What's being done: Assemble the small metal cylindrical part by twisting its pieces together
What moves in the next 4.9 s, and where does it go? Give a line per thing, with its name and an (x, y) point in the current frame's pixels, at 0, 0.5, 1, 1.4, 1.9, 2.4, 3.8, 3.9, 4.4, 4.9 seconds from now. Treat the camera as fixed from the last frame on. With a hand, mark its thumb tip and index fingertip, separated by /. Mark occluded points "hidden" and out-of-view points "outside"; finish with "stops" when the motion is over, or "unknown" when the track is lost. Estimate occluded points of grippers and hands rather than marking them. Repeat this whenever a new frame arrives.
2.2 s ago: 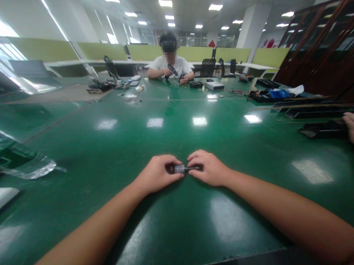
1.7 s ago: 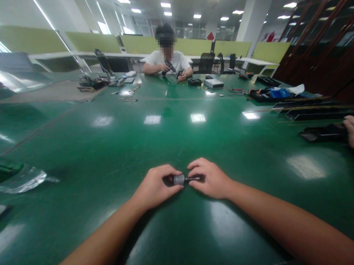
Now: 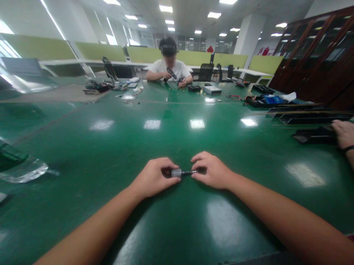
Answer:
right hand: (193, 176)/(192, 174) (199, 175)/(198, 173) (197, 174)/(195, 171) (186, 177)/(183, 174) (187, 178)/(184, 170) (188, 174)/(185, 172) (190, 176)/(188, 173) (190, 176)/(189, 174) (192, 175)/(191, 173) (195, 174)/(193, 174)

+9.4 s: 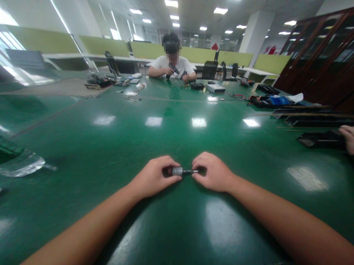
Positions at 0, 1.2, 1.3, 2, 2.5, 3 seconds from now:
right hand: (195, 174)/(194, 173) (198, 174)/(197, 174) (193, 175)/(192, 174) (187, 176)/(185, 171) stops

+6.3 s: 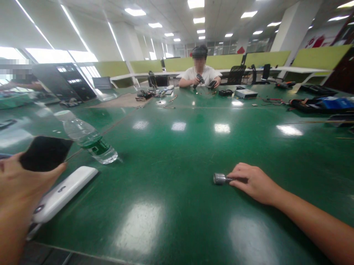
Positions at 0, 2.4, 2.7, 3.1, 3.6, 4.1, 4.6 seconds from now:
right hand: (231, 182)/(226, 180) (230, 179)/(225, 177) (230, 179)/(226, 176) (231, 180)/(227, 177) (232, 182)/(231, 178) (234, 181)/(233, 179) (236, 181)/(235, 179)

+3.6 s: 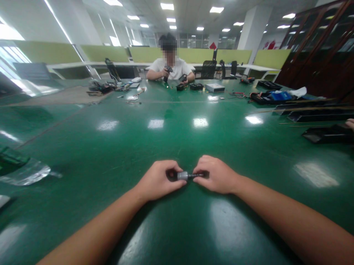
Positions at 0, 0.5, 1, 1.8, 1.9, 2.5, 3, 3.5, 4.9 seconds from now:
left hand: (184, 181)/(181, 178) (184, 181)/(181, 178) (183, 181)/(181, 178) (185, 181)/(185, 176) stops

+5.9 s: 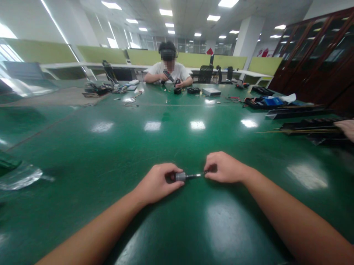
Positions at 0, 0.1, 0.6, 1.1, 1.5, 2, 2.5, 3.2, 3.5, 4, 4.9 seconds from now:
right hand: (206, 176)/(205, 175) (207, 175)/(206, 175) (189, 180)/(189, 179) (192, 183)/(189, 174) (191, 181)/(190, 175) (191, 180)/(189, 176) (192, 180)/(189, 177) (194, 181)/(192, 177) (196, 180)/(195, 178) (199, 179)/(197, 177) (205, 178)/(204, 176)

